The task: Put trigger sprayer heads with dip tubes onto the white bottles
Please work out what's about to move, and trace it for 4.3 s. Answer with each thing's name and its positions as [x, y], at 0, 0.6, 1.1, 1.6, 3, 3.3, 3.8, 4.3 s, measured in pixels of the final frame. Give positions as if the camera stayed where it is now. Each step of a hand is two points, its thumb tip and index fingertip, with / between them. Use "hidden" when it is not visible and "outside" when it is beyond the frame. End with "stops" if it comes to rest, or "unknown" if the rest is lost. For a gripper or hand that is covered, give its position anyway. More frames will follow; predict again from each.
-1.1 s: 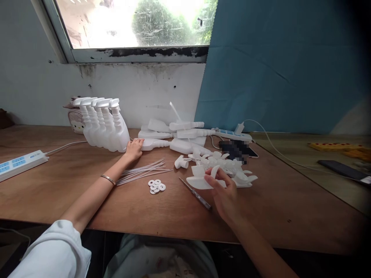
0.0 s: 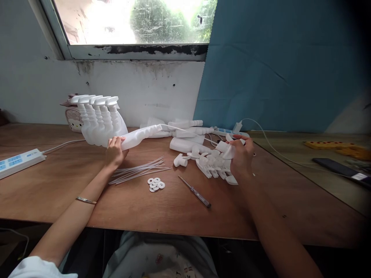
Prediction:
white trigger sprayer head with dip tube: [231, 147] [221, 147] [201, 154] [203, 155] [191, 167] [195, 158] [202, 155] [216, 152]
white plastic bottle: [138, 137] [148, 145] [157, 153] [153, 165] [149, 147] [151, 146] [158, 152] [171, 157]
left hand: [126, 147]/[125, 140] [136, 151]/[137, 144] [147, 157]/[148, 147] [141, 158]/[144, 154] [131, 151]/[134, 155] [136, 152]/[137, 152] [143, 156]/[144, 151] [152, 162]/[152, 159]
right hand: [231, 141]/[235, 137] [214, 142]/[220, 136] [192, 154]/[200, 142] [191, 162]/[201, 138] [185, 160]/[183, 159] [191, 152]/[190, 153] [196, 155]/[195, 146] [199, 151]/[204, 139]

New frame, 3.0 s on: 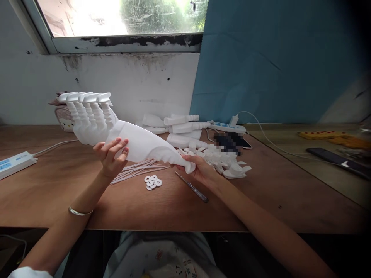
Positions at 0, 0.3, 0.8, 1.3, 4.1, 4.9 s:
white trigger sprayer head with dip tube: [187, 164] [191, 154] [198, 151] [211, 147] [41, 103] [49, 102]
white plastic bottle: [142, 144] [145, 144] [152, 149] [164, 155] [63, 135] [64, 136]
left hand: [125, 150]/[127, 154] [131, 150]/[132, 151] [138, 154]/[138, 149] [148, 160]/[147, 157] [71, 152]/[49, 150] [148, 178]/[148, 177]
right hand: [181, 156]/[179, 155] [187, 148]/[186, 149] [192, 151]/[191, 141] [195, 147]/[199, 134] [210, 195]/[213, 205] [176, 159]/[173, 152]

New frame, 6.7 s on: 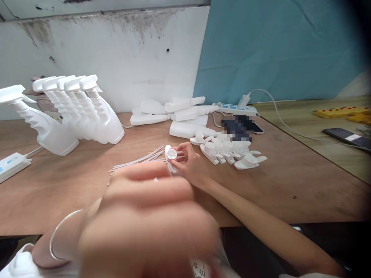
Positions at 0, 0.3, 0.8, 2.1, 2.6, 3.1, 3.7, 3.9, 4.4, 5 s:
white trigger sprayer head: [170, 158] [168, 158] [164, 156] [165, 162] [165, 165] [165, 165] [168, 162] [170, 161] [167, 162] [167, 161]
left hand: [164, 189]/[170, 174] [168, 167]/[171, 146] [165, 165]/[159, 154] [168, 170]/[164, 163] [167, 171]/[165, 164] [167, 171]/[166, 167] [167, 167]/[168, 164] [167, 167]/[167, 164] [167, 166]/[168, 159] [167, 165]/[163, 160]
right hand: [170, 159]/[178, 152] [169, 162]/[172, 155] [165, 169]/[167, 154] [168, 168]/[164, 161] [169, 170]/[164, 164] [168, 170]/[164, 165] [169, 167]/[168, 159] [169, 166]/[170, 153] [167, 166]/[167, 159] [168, 165]/[167, 158]

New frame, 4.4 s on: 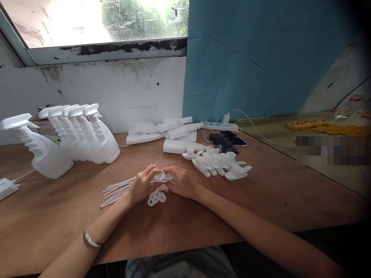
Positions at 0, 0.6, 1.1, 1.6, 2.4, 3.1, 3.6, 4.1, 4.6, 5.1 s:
white trigger sprayer head: [162, 177] [162, 176] [167, 165] [169, 164] [169, 163] [169, 164] [168, 164] [167, 166] [164, 170] [164, 170]
thin white dip tube: hidden hidden hidden [144, 175] [123, 146] [121, 168] [123, 150] [119, 161] [115, 174] [116, 174]
left hand: [162, 181]/[162, 174] [162, 180]/[158, 175] [158, 173]/[157, 164] [151, 177]/[152, 179] [123, 149]/[122, 147] [115, 151]/[122, 157] [130, 154]/[133, 160] unknown
right hand: [162, 182]/[162, 174] [163, 180]/[161, 173] [168, 173]/[170, 164] [172, 172]/[173, 163] [172, 172]/[173, 163] [171, 172]/[173, 163] [171, 173]/[172, 163] [170, 173]/[171, 165] [168, 177]/[167, 168] [167, 176]/[167, 168]

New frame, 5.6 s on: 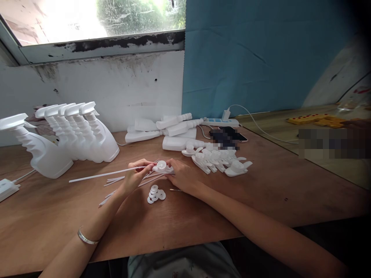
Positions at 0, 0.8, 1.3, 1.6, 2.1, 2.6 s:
white trigger sprayer head: [162, 168] [159, 171] [159, 175] stops
thin white dip tube: [112, 173] [108, 168] [121, 148] [122, 148] [128, 149] [135, 143]
left hand: [155, 165]/[157, 166] [153, 166]/[151, 172] [154, 167]/[152, 171] [156, 168]/[154, 171] [158, 171]/[156, 172] [161, 169]/[158, 171]

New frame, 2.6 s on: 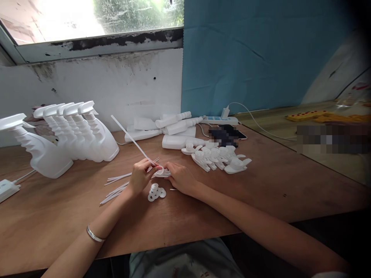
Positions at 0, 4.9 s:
thin white dip tube: [134, 142] [149, 127]
left hand: [161, 167]/[158, 169] [197, 178]/[195, 175]

